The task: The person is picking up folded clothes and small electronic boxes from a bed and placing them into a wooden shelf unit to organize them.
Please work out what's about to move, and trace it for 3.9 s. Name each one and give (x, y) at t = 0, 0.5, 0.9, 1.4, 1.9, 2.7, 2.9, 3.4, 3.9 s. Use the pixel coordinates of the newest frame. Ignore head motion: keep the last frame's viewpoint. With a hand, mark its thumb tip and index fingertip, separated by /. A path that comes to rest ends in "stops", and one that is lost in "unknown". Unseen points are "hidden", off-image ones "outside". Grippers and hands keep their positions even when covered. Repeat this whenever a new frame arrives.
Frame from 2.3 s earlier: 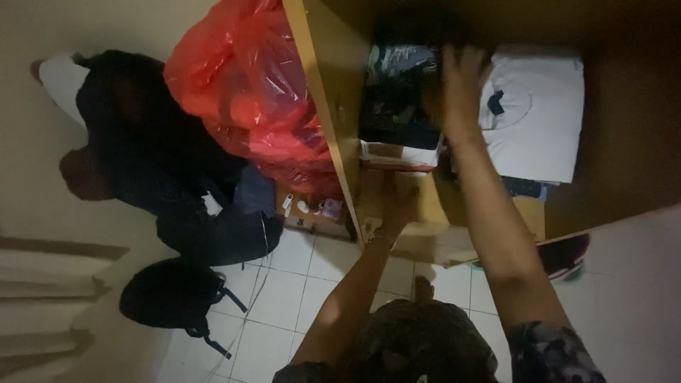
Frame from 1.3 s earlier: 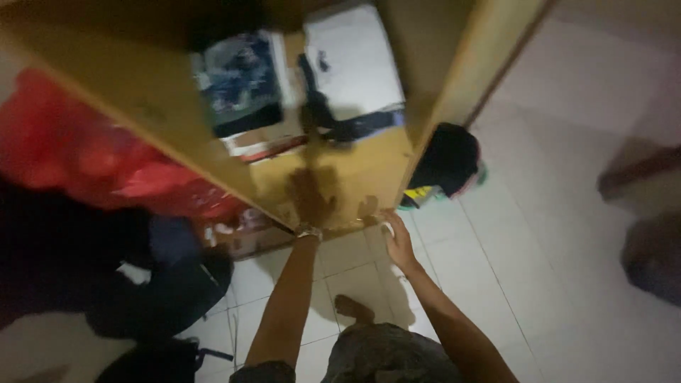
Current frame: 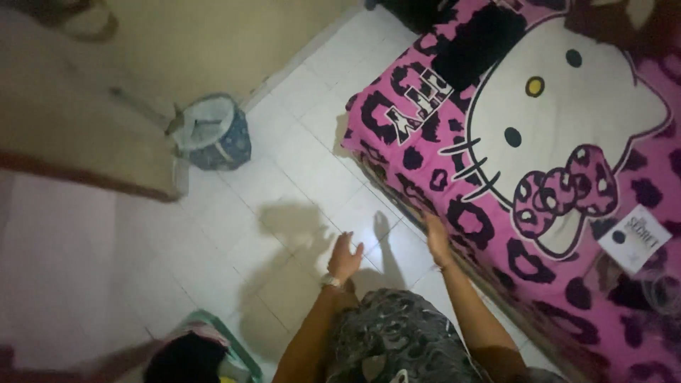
folded black garment: (479, 45) (479, 45) (479, 45) (479, 45) (476, 44) (403, 93) (374, 112) (323, 252) outside
left hand: (362, 244)/(351, 233) (353, 209)/(347, 199) (377, 180)/(371, 172) (400, 129)/(399, 124) (417, 119)/(416, 109) (366, 117)/(369, 126) (341, 124)/(348, 127) (303, 278)/(309, 261) outside
right hand: (427, 215)/(421, 210) (437, 197)/(431, 195) (452, 164)/(445, 166) (480, 88)/(471, 91) (487, 51)/(486, 57) (417, 108)/(409, 91) (380, 114)/(382, 99) (338, 247)/(312, 243) outside

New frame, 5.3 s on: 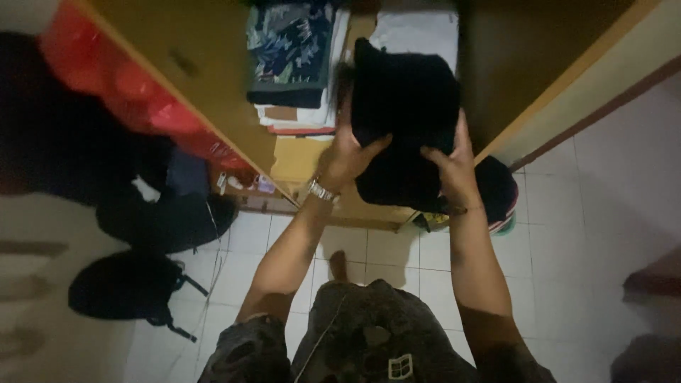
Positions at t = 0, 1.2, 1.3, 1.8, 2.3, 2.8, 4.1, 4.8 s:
folded black garment: (404, 123) (388, 97) (387, 100) (327, 51) (278, 34) (273, 60) (283, 60) hidden
left hand: (390, 137)/(351, 84) (375, 116)/(346, 96) (364, 119)/(340, 92) (274, 55)/outside (290, 54)/(254, 11) (289, 73)/(264, 35) (284, 232)/(270, 217) outside
right hand: (423, 147)/(454, 103) (450, 93)/(448, 86) (447, 96)/(446, 95) (374, 29)/(369, 37) (345, 1)/(344, 19) (332, 34)/outside (302, 224)/(296, 208) (260, 366)/(252, 364)

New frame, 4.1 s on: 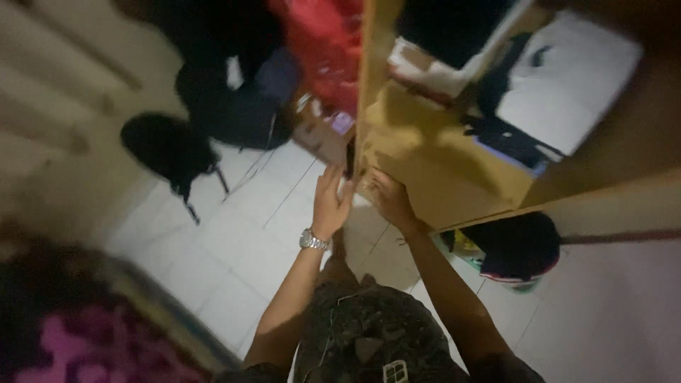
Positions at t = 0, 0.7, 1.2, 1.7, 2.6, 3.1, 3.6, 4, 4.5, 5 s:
left hand: (352, 183)/(345, 164) (232, 310)/(229, 302) outside outside outside outside outside outside outside outside
right hand: (367, 187)/(369, 170) (264, 282)/(257, 277) (187, 362)/(180, 360) outside outside outside outside outside outside outside

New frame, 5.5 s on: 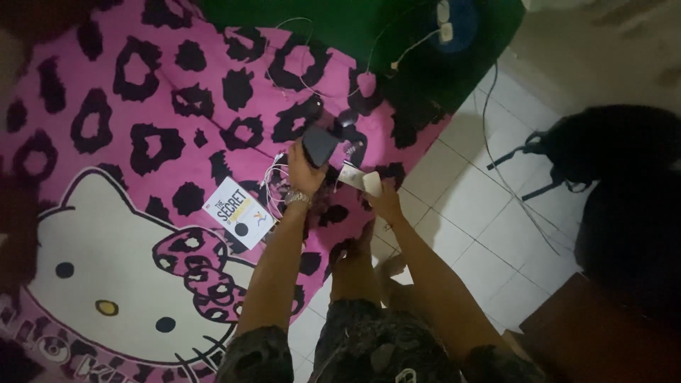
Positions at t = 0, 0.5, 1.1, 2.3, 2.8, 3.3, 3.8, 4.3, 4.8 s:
black cube box: (319, 145) (314, 177) (385, 182) outside outside outside outside hidden outside
white rounded power bank: (371, 184) (344, 175) (348, 182) stops
left hand: (327, 163)/(305, 135) (323, 196)/(296, 171) (384, 207)/(367, 160) outside outside outside outside unknown
right hand: (359, 189)/(379, 177) (351, 170)/(346, 160) (400, 213)/(409, 166) outside outside outside outside unknown

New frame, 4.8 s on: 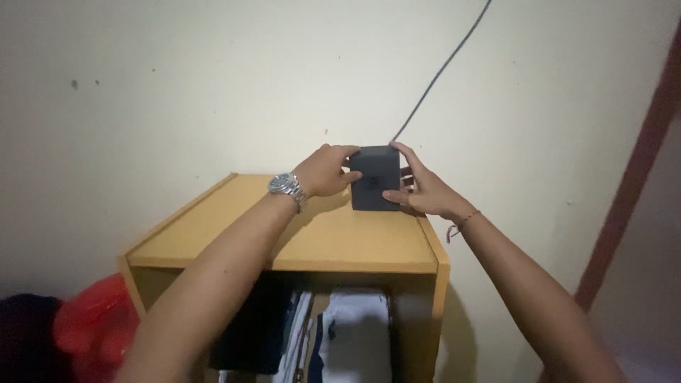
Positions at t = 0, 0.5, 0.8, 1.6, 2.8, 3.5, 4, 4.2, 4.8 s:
black cube box: (375, 178) (372, 161) (372, 157) (379, 160) (379, 160) hidden hidden hidden hidden
left hand: (359, 171)/(361, 147) (349, 182)/(351, 143) (342, 180)/(343, 144) (342, 185)/(344, 166) (293, 345)/(288, 291) unknown
right hand: (380, 196)/(389, 143) (374, 177)/(381, 135) (376, 170)/(386, 128) (394, 183)/(388, 169) (348, 320)/(336, 285) unknown

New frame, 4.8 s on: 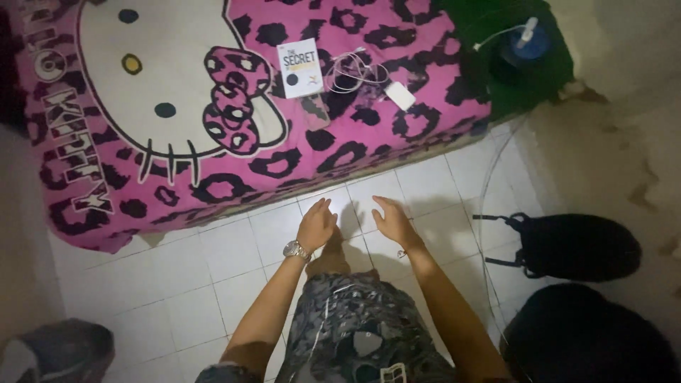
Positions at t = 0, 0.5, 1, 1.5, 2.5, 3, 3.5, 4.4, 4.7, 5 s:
white rounded power bank: (400, 96) (400, 96) (400, 96) (395, 96) (396, 117) (415, 167) outside outside hidden hidden
left hand: (336, 216)/(330, 201) (314, 168)/(310, 156) (334, 148)/(332, 137) (369, 155)/(363, 160) (387, 123)/(385, 125) (410, 163)/(414, 151) (406, 373)/(454, 371) outside unknown
right hand: (374, 210)/(373, 197) (364, 164)/(367, 154) (382, 143)/(383, 135) (393, 114)/(402, 93) (389, 118)/(412, 100) (402, 179)/(437, 178) outside outside unknown

